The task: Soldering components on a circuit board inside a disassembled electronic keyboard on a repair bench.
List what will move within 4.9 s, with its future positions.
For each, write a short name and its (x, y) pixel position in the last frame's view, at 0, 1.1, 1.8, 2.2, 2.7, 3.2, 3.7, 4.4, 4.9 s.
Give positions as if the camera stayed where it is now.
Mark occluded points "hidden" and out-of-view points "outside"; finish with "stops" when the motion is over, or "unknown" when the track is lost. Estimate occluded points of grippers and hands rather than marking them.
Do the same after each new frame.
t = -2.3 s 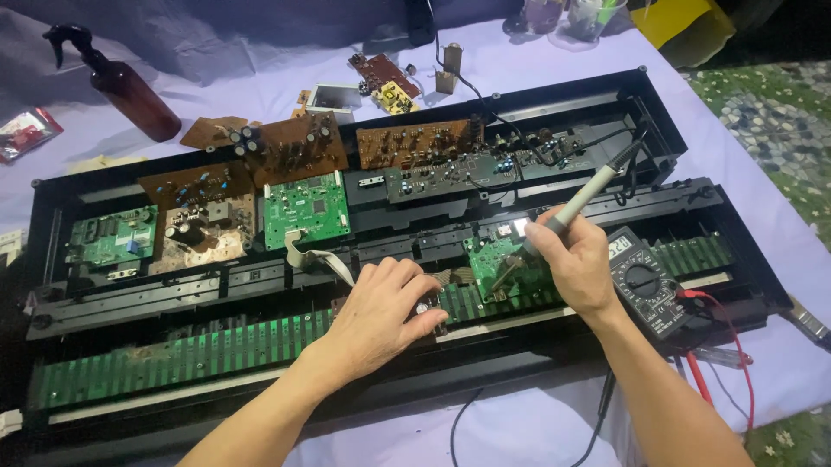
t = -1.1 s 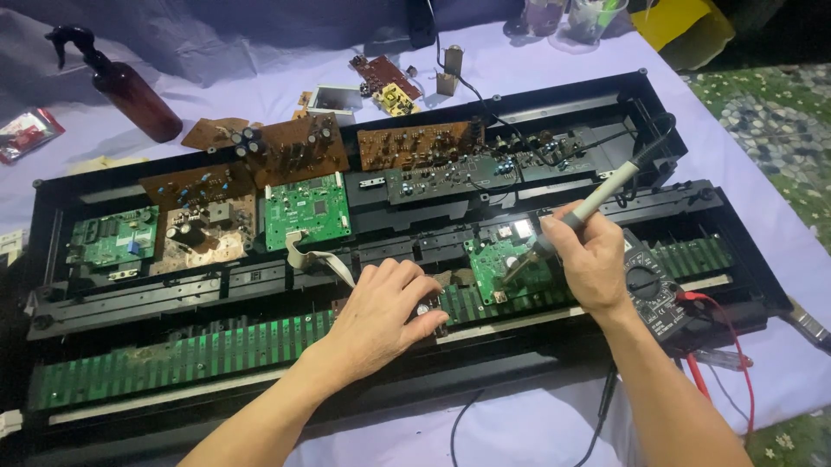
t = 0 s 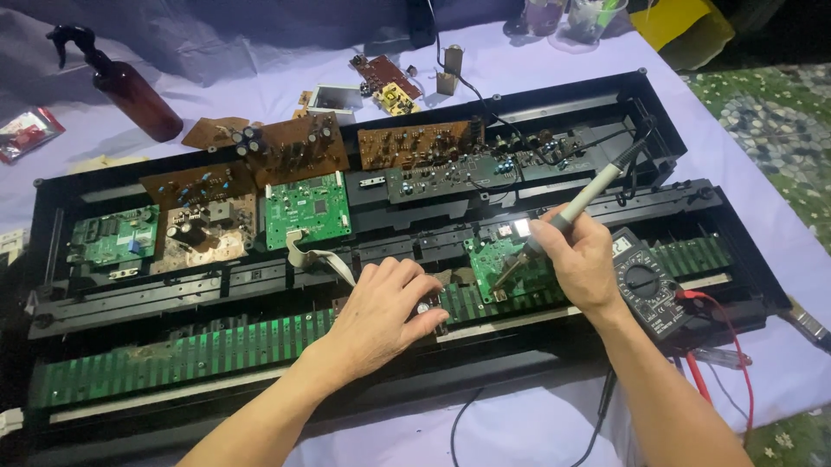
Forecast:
soldering iron with pale grey handle: (571, 211) (568, 213) (564, 214) (557, 218) stops

